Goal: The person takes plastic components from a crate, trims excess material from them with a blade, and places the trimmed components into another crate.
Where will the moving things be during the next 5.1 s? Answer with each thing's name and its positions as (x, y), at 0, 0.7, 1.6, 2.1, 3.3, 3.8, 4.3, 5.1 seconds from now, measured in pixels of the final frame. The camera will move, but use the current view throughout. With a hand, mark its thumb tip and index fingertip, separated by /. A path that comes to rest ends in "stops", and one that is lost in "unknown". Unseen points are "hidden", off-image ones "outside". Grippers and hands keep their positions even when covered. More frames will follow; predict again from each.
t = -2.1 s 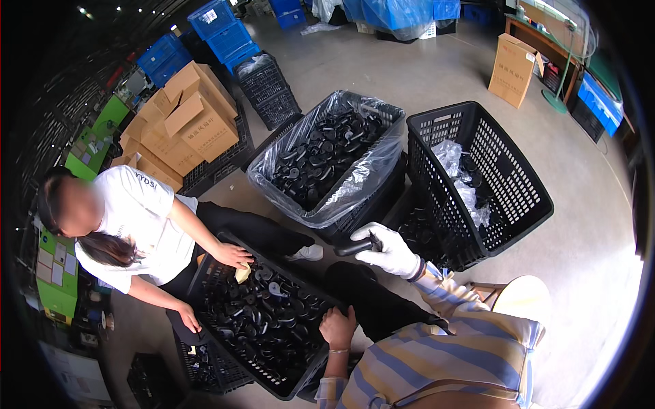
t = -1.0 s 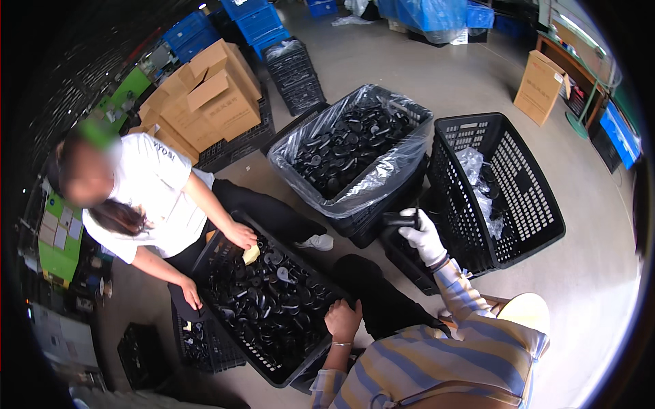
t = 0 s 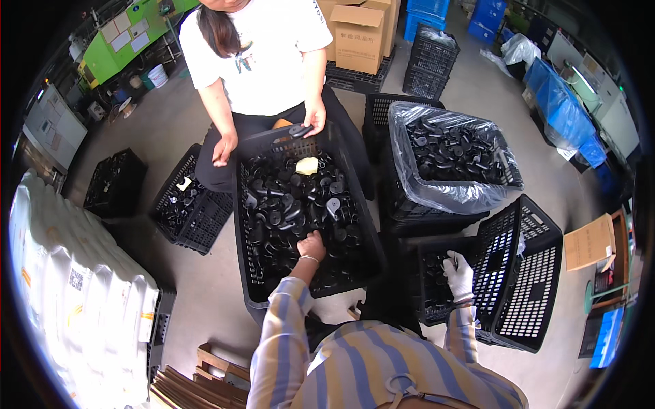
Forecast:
slim trimming knife: hidden (329, 255) (350, 247) (330, 254) (318, 272) (349, 272) (349, 260) hidden
black plastic caster part: hidden (298, 264) (320, 269) (304, 273) (302, 272) (316, 276) (330, 284) (320, 277)
left hand: (320, 246)/(315, 235) (300, 278)/(278, 253) (289, 271)/(288, 256) (292, 285)/(312, 266) (317, 289)/(294, 260) (328, 290)/(299, 266) (340, 300)/(320, 271) (326, 290)/(308, 266)
right hand: (447, 261)/(450, 253) (320, 266)/(311, 254) (336, 261)/(331, 252) (339, 263)/(334, 253) (338, 276)/(327, 265) (343, 279)/(337, 269) (346, 274)/(356, 275) (339, 262)/(346, 286)

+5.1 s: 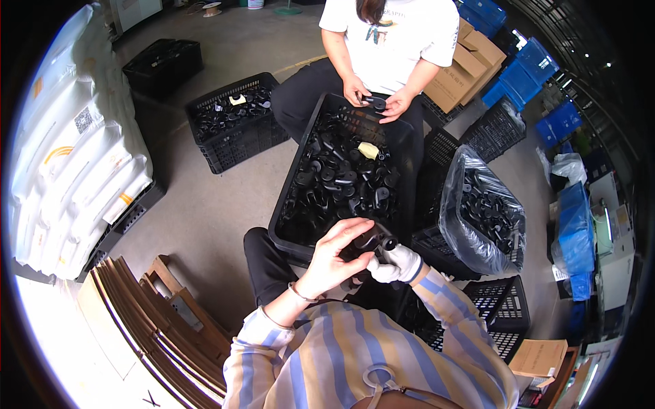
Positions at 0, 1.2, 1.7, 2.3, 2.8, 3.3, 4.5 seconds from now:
slim trimming knife: hidden (387, 244) (383, 241) (379, 238) (392, 233) (386, 235) (403, 232)
black plastic caster part: (375, 240) (365, 239) (366, 246) (365, 226) (365, 233) (364, 239) (372, 240)
left hand: (370, 256)/(373, 224) (360, 256)/(363, 241) (355, 255)/(355, 243) (345, 250)/(340, 248) (352, 248)/(346, 224) (365, 249)/(359, 222) (359, 239)/(364, 228)
right hand: (375, 240)/(369, 264) (370, 246)/(375, 225) (366, 253)/(369, 232) (371, 237)/(380, 219) (373, 236)/(373, 226) (371, 225)/(371, 222) (389, 225)/(383, 221)

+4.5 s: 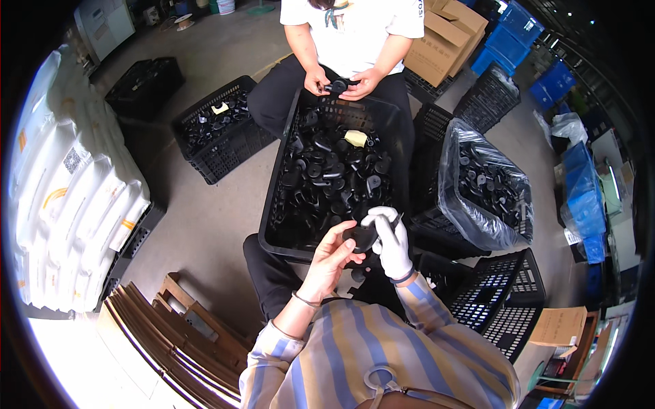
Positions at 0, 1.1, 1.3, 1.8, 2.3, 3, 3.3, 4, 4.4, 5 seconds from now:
slim trimming knife: (395, 223) (452, 229) (417, 253) (403, 267) (395, 264) (479, 184) (480, 182) (485, 178) (431, 168) (406, 192)
black plastic caster part: (363, 236) (485, 173) hidden hidden hidden (474, 185) (471, 183) (475, 171) (407, 177) (385, 195)
left hand: (349, 237)/(354, 224) (315, 242)/(311, 225) (302, 253)/(305, 235) (293, 239)/(292, 229) (286, 230)/(284, 229) (307, 244)/(305, 248) (305, 251)/(303, 255) (316, 237)/(311, 240) (397, 195)/(393, 163) (372, 177)/(377, 175)
right hand: (379, 218)/(372, 214) (470, 206)/(454, 201) (436, 220)/(422, 216) (414, 235)/(401, 233) (401, 235)/(390, 233) (475, 184)/(476, 181) (472, 188)/(473, 181) (479, 167)/(473, 159) (417, 175)/(411, 168) (393, 190)/(391, 184)

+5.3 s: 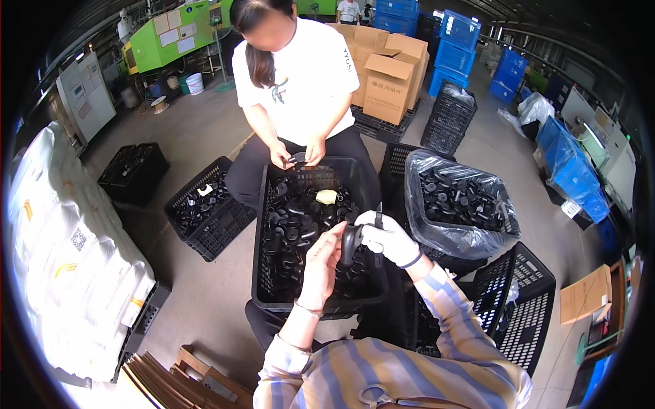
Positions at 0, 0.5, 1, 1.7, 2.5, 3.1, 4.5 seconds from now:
slim trimming knife: (379, 232) (372, 228) (375, 247) (377, 266) (361, 264) hidden (372, 260)
black plastic caster part: hidden hidden hidden (317, 269) (334, 263) (319, 271) (345, 270)
left hand: (331, 233)/(343, 225) (335, 229)/(340, 230) (289, 275)/(284, 276) (311, 271)/(312, 269) (331, 272)/(329, 272) (311, 258)/(315, 266) (337, 280)/(335, 266)
right hand: (364, 228)/(359, 226) (354, 239)/(352, 233) (459, 199)/(464, 183) (364, 269)/(360, 263) (344, 271)/(338, 261) (323, 275)/(322, 261) (355, 253)/(354, 253)

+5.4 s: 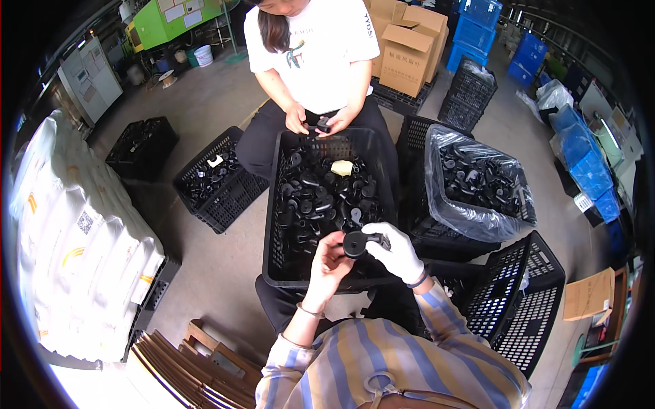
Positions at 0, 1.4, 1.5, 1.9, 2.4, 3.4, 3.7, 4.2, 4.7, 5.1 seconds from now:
slim trimming knife: (385, 242) hidden hidden (451, 230) (408, 279) (375, 248) (374, 254) (376, 235) (371, 246) (373, 194)
black plastic caster part: (359, 243) (370, 255) (366, 261) hidden hidden hidden hidden hidden hidden hidden
black plastic caster part: hidden hidden hidden hidden (330, 224) (349, 250) (347, 251) (342, 235) (358, 213) (360, 160)
left hand: (351, 261)/(341, 233) (375, 265)/(366, 240) (373, 264)/(360, 238) (304, 245)/(301, 227) (331, 237)/(330, 213) (345, 256)/(339, 244) (341, 253)/(331, 243) (339, 249)/(322, 231) (320, 252)/(314, 244) (317, 256)/(315, 256)
right hand: (369, 245)/(367, 232) (369, 266)/(355, 259) (368, 267)/(357, 261) (468, 201)/(454, 194) (405, 249)/(393, 249) (369, 249)/(365, 238) (363, 252)/(362, 242) (354, 242)/(354, 229) (370, 212)/(358, 222) (371, 163)/(365, 172)

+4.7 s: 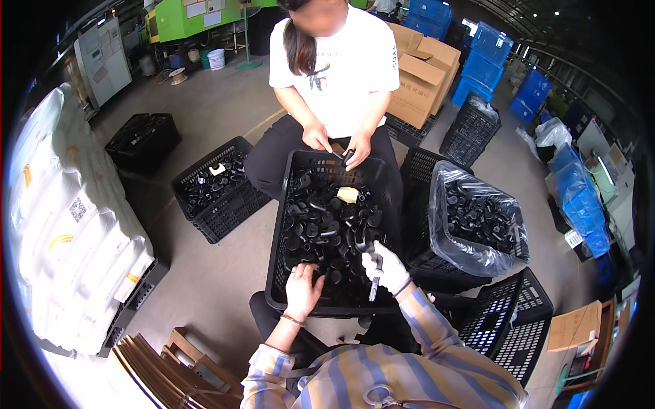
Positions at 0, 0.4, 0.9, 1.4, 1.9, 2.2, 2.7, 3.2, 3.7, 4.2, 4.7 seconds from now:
slim trimming knife: (376, 276) (381, 225) (379, 213) (381, 217) (486, 269) (494, 305) (391, 279) (393, 281) (392, 286) (369, 292) (376, 257)
black plastic caster part: (365, 243) (372, 191) (371, 176) (374, 177) (465, 264) hidden hidden hidden hidden hidden hidden
left hand: (324, 277)/(318, 269) (320, 281)/(318, 281) (322, 278)/(320, 278) (320, 281)/(319, 281) (322, 294)/(312, 288) (295, 274)/(295, 264) (353, 293)/(354, 270) (353, 304)/(351, 280) (349, 298)/(348, 282) (336, 267)/(340, 270) (346, 269)/(349, 264)
right hand: (378, 243)/(366, 252) (381, 195)/(375, 203) (382, 178)/(376, 189) (384, 181)/(381, 194) (476, 263)/(472, 260) (496, 291)/(495, 287) (386, 283)/(373, 281) (372, 287)/(373, 269) (374, 288)/(377, 270) (359, 285)/(362, 268) (366, 251)/(355, 260)

